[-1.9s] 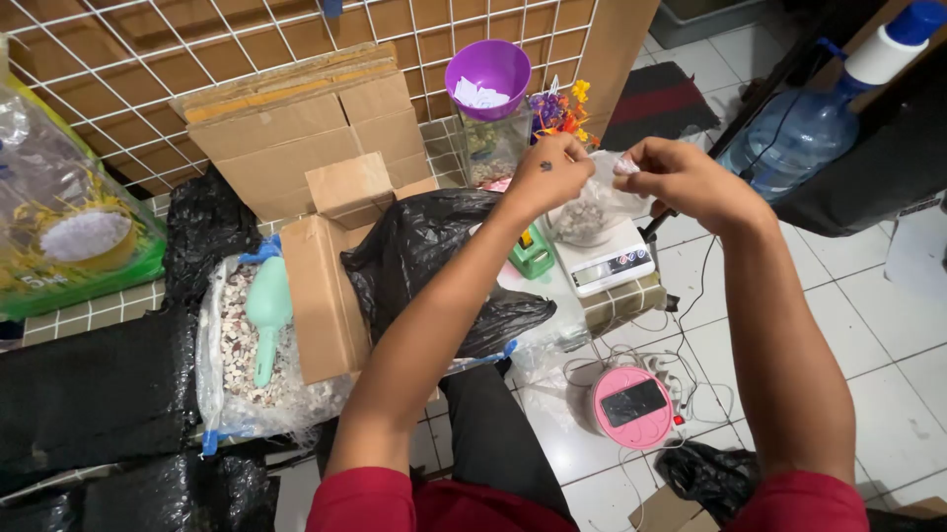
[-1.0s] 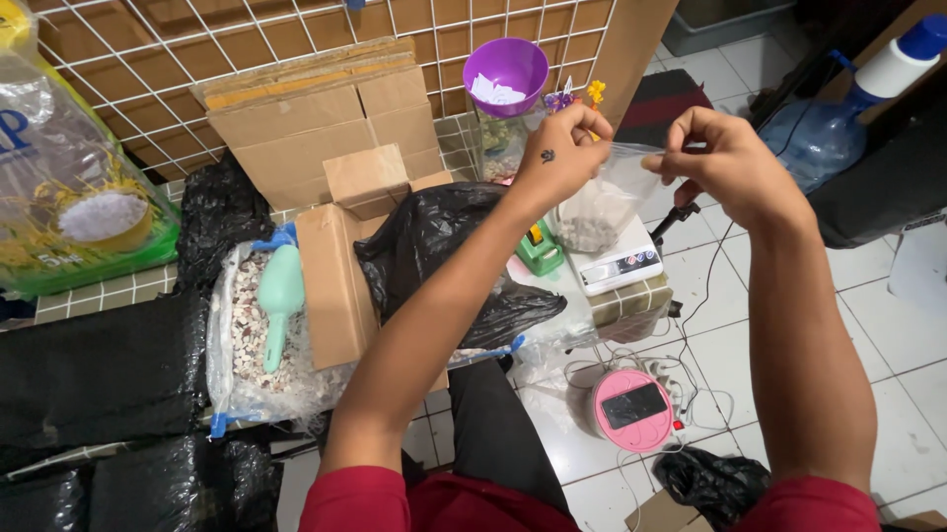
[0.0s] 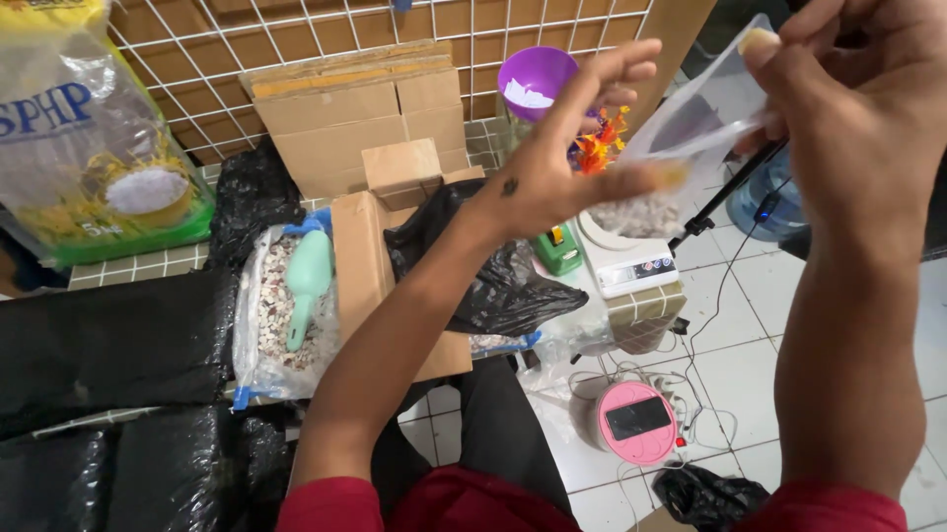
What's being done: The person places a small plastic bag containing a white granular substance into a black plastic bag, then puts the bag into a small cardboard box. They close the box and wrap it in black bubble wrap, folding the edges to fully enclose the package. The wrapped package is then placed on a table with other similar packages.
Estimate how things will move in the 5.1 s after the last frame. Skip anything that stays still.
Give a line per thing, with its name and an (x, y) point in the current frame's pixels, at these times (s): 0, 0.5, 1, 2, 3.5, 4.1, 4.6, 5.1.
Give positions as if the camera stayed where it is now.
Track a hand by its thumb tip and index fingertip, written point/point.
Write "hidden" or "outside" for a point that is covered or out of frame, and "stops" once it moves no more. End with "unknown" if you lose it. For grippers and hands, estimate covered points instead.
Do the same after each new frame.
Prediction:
small clear bag of white granules: (673, 155) (572, 204) (407, 256) (377, 233) (369, 251) (382, 293) (398, 279) (396, 278)
left hand: (650, 195)/(649, 44) (588, 169)/(571, 155) (428, 183)/(397, 189) (364, 262)/(384, 271) (341, 263)/(338, 293) (316, 258)/(328, 289) (356, 255)/(353, 238) (357, 255)/(362, 248)
right hand: (767, 36)/(804, 33) (718, 83)/(749, 76) (519, 191)/(477, 66) (407, 154)/(427, 152) (431, 200)/(468, 138) (445, 348)/(401, 242) (431, 248)/(416, 218) (430, 237)/(430, 212)

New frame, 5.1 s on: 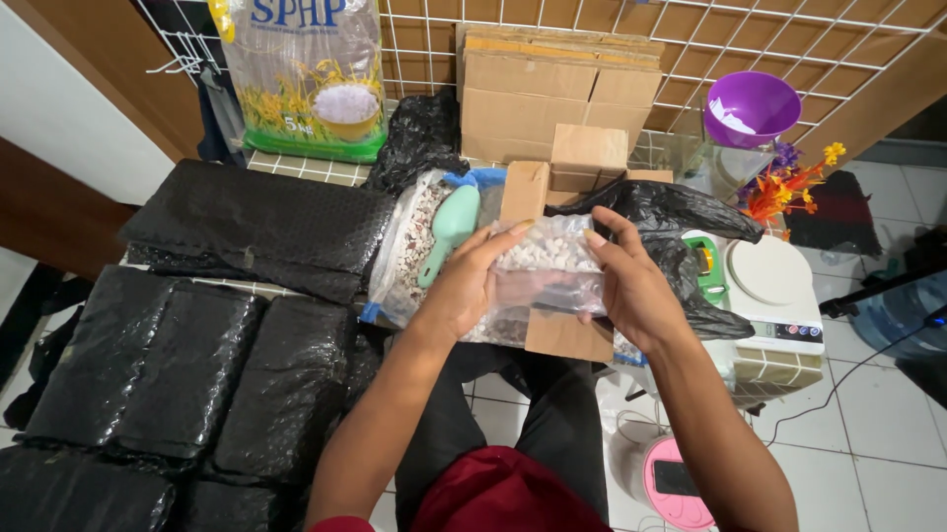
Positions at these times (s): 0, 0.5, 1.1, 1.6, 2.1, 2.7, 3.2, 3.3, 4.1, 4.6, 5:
small clear bag of white granules: (547, 262) (533, 241) (537, 234) (541, 244) (539, 240) (547, 274) (558, 300) (555, 303) (657, 241) (741, 245) (745, 241)
left hand: (527, 229)/(525, 224) (521, 235)/(503, 213) (530, 242)/(504, 203) (562, 330)/(508, 204) (516, 226)/(503, 209) (527, 243)/(530, 222) (551, 271)/(562, 248) (557, 269)/(567, 251) (571, 253)/(564, 238) (665, 300)/(670, 274) (665, 291)/(675, 271)
right hand: (595, 234)/(596, 209) (591, 285)/(568, 237) (593, 241)/(580, 251) (605, 237)/(594, 250) (589, 252)/(587, 255) (573, 302)/(571, 241) (571, 334)/(561, 269) (570, 337)/(557, 262) (654, 270)/(667, 218) (725, 258)/(748, 226) (740, 256)/(749, 221)

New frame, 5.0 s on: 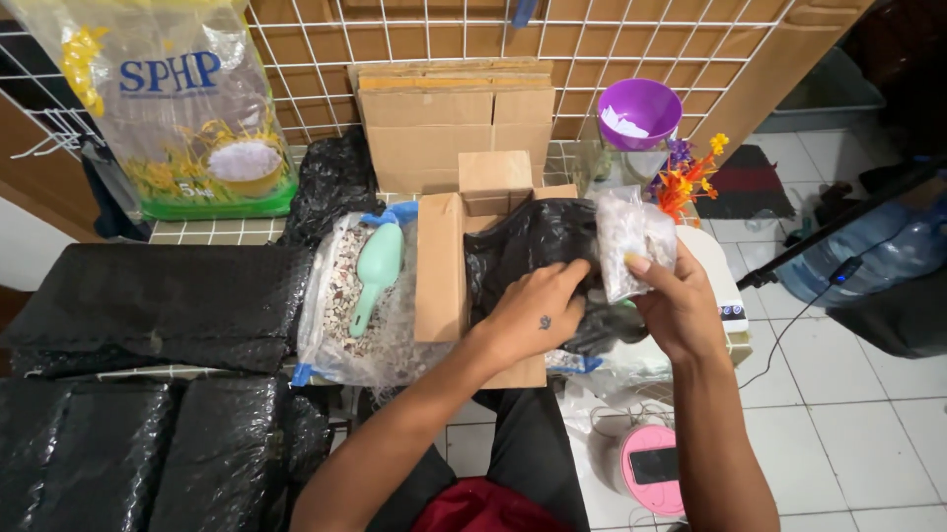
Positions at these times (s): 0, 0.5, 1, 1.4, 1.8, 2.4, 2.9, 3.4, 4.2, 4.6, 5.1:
small clear bag of white granules: (635, 245) (596, 280) (580, 301) (582, 294) hidden hidden hidden hidden hidden hidden hidden
black plastic bag with handles: (550, 259) (537, 256) (540, 241) (538, 241) (537, 240) (520, 244) (569, 225) (590, 267) (584, 283) (586, 280) (577, 280)
left hand: (577, 300)/(584, 280) (531, 284)/(553, 277) (532, 313)/(568, 267) (526, 323)/(571, 270) (549, 334)/(600, 290) (592, 282)/(606, 265) (535, 306)/(546, 257) (579, 363)/(591, 321) (569, 280)/(531, 213) (534, 312)/(506, 242) (537, 311)/(519, 251)
right hand: (632, 260)/(635, 226) (609, 298)/(605, 263) (581, 314)/(572, 287) (584, 293)/(581, 274) (590, 268)/(581, 258) (572, 293)/(581, 312) (576, 294)/(583, 311) (585, 332)/(588, 344) (591, 344)/(588, 352) (596, 346)/(592, 354) (606, 351)/(598, 357)

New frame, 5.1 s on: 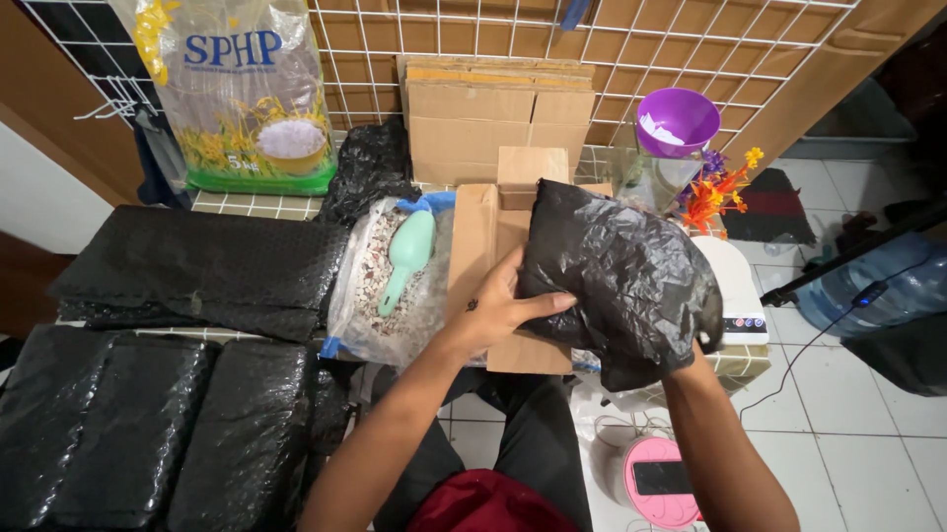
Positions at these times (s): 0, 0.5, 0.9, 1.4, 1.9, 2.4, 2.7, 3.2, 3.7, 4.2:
black plastic bag with handles: (614, 284) (606, 277) (582, 269) (572, 231) (553, 173) (557, 206) (549, 219) (581, 215) (583, 216) (588, 219)
left hand: (571, 311)/(557, 250) (561, 303)/(547, 253) (521, 278)/(521, 253) (498, 267)/(498, 240) (508, 235)/(480, 208) (500, 218)/(491, 207) (455, 205)/(468, 197) (499, 258)/(511, 252) (529, 279)/(490, 215) (533, 288)/(533, 270)
right hand: (635, 359)/(626, 363) (632, 313)/(616, 317) (651, 308)/(638, 327) (789, 215)/(793, 212) (556, 302)/(550, 247) (547, 280)/(541, 254) (555, 284)/(546, 259) (562, 285)/(552, 250) (566, 288)/(558, 262) (576, 284)/(570, 252)

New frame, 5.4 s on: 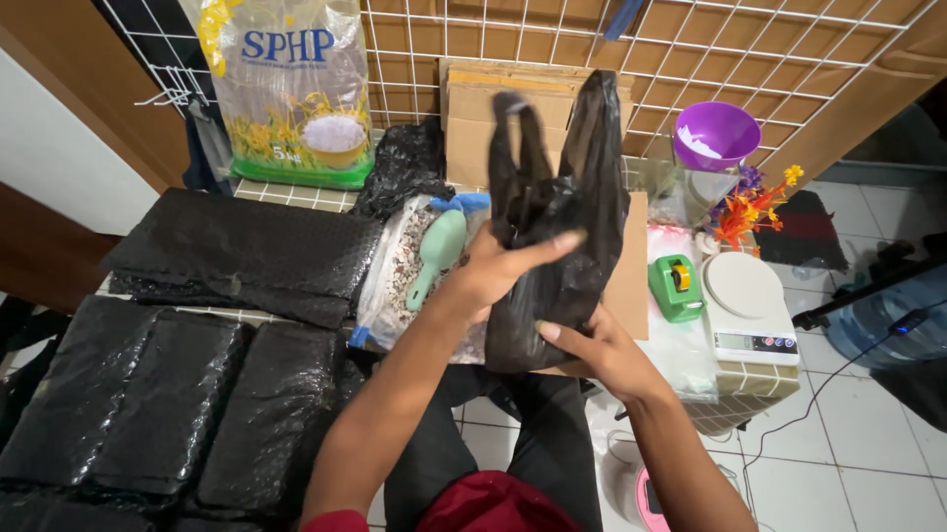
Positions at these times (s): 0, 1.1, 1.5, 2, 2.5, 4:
black plastic bag with handles: (550, 266) (573, 286) (554, 300) (615, 295) (581, 285) (554, 246)
left hand: (586, 244)/(571, 215) (519, 223)/(528, 150) (580, 299)/(603, 230) (567, 329)/(565, 330) (545, 305)/(561, 285) (504, 303)/(486, 261)
right hand: (546, 335)/(542, 314) (579, 365)/(569, 312) (562, 376)/(542, 322) (625, 322)/(620, 274) (566, 300)/(565, 277) (565, 281)/(569, 283)

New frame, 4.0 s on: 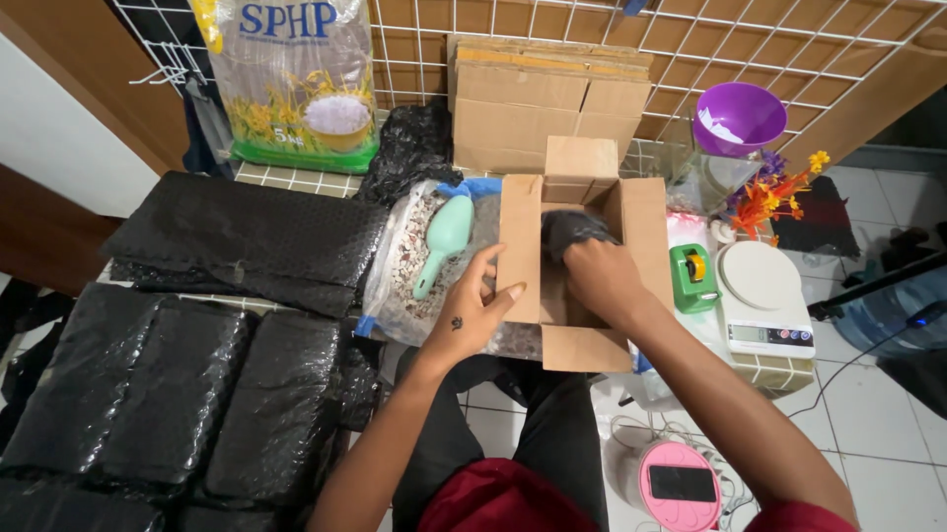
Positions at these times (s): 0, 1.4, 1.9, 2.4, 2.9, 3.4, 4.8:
black plastic bag with handles: (574, 236) (566, 253) (578, 255) (578, 255) (578, 255) (578, 255) hidden
left hand: (518, 292)/(501, 248) (517, 290)/(513, 254) (534, 298)/(523, 241) (527, 297)/(528, 242) (527, 300)/(519, 240) (589, 299)/(570, 255) (594, 173)/(584, 183)
right hand: (580, 270)/(585, 272) (575, 279)/(555, 247) (578, 226)/(596, 181) (570, 225)/(601, 162) (593, 205)/(642, 140) (604, 234)/(598, 202) (580, 338)/(582, 269)

